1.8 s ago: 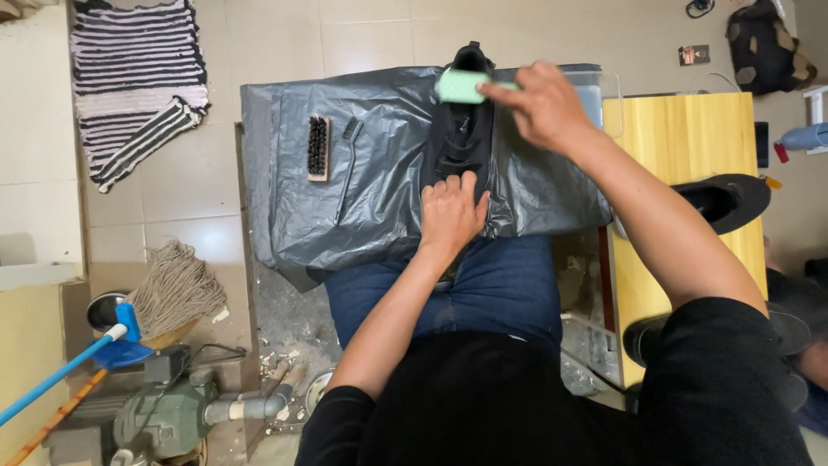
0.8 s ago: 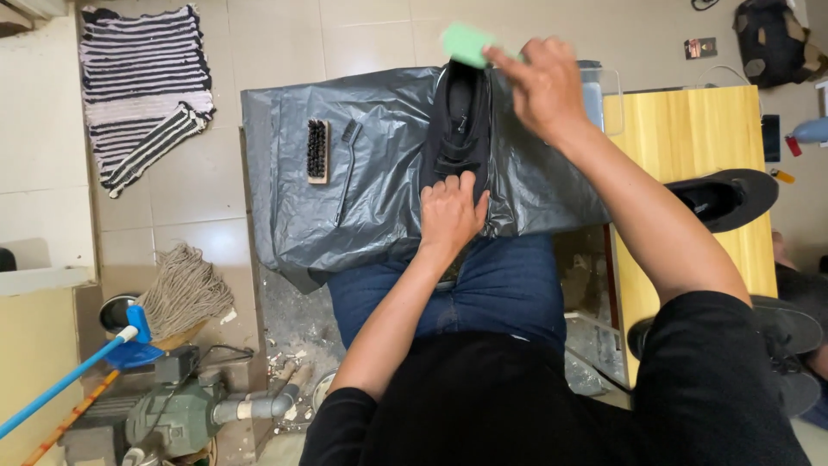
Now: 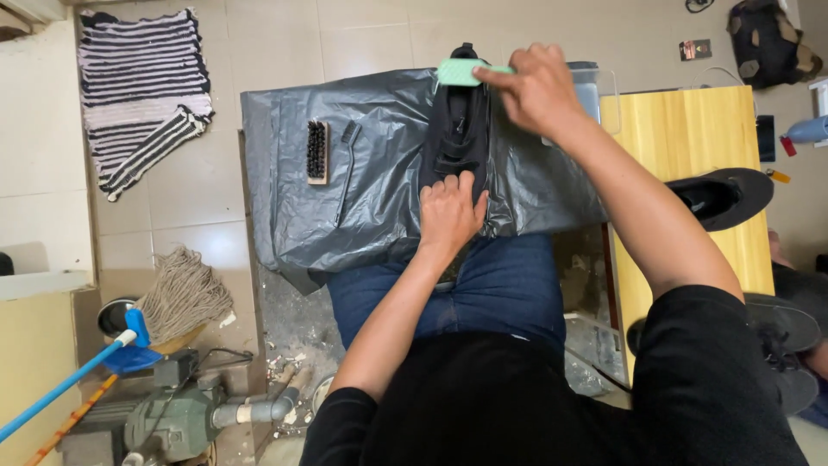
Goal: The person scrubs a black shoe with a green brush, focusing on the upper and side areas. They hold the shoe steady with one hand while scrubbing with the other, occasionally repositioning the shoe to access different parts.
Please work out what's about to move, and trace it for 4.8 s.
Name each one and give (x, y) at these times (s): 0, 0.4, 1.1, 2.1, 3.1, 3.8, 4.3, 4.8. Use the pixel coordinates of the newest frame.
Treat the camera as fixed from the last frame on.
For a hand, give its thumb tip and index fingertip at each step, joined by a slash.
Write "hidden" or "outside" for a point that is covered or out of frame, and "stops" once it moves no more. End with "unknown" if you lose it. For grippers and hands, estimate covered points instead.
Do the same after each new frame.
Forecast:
green scrub brush: (467, 73) (453, 107) (459, 107) (472, 66) (458, 135) (467, 77) (464, 56) (466, 59)
right hand: (500, 83)/(475, 68) (482, 120)/(463, 109) (489, 129)/(467, 111) (496, 90)/(483, 74) (486, 140)/(462, 131) (495, 87)/(476, 75) (497, 64)/(473, 55) (499, 65)/(475, 56)

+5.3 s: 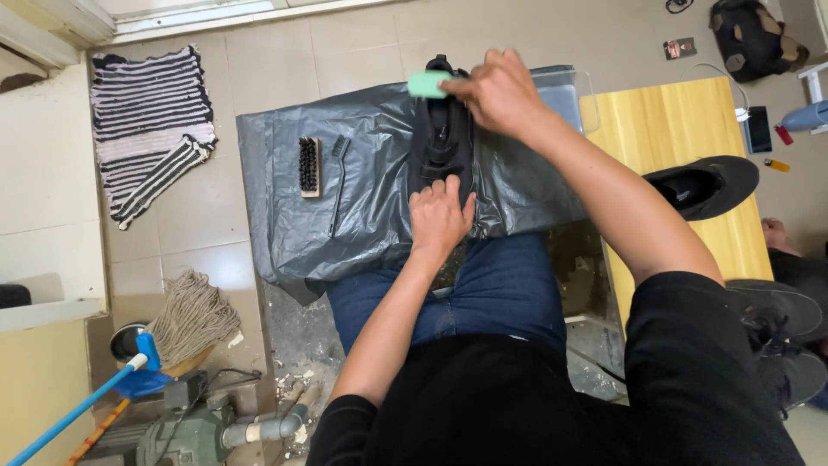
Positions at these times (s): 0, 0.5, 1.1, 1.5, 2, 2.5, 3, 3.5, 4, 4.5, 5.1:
green scrub brush: (435, 84) (461, 107) (465, 92) (455, 113) (452, 133) (428, 110) (440, 55) (440, 28) (432, 55) (432, 78) (437, 79)
right hand: (459, 93)/(441, 80) (487, 119)/(464, 100) (491, 104)/(472, 81) (476, 127)/(460, 108) (481, 143)/(463, 131) (456, 119)/(435, 106) (479, 78)/(452, 60) (465, 53)/(451, 32) (457, 69)/(442, 54) (470, 74)/(440, 72) (463, 88)/(444, 77)

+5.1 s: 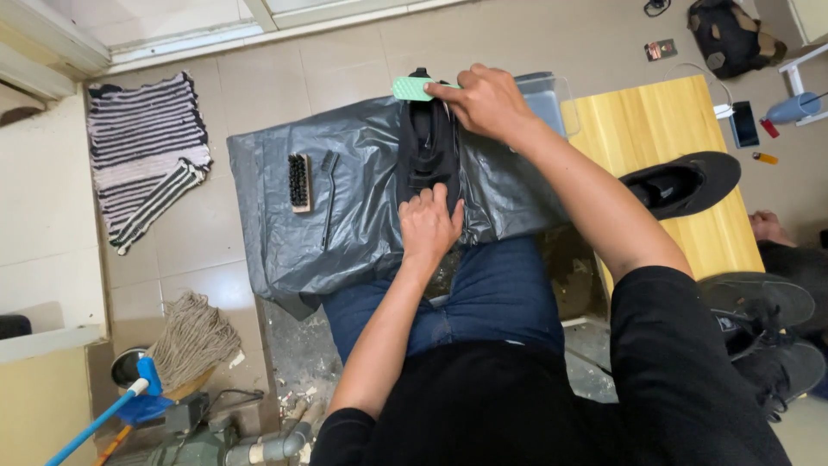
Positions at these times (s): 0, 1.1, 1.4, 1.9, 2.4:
green scrub brush: (419, 89) (444, 104) (419, 90) (420, 73) (420, 91)
right hand: (445, 97)/(426, 87) (482, 117)/(454, 101) (460, 103)/(431, 89) (454, 86)/(428, 70) (468, 81)/(424, 83)

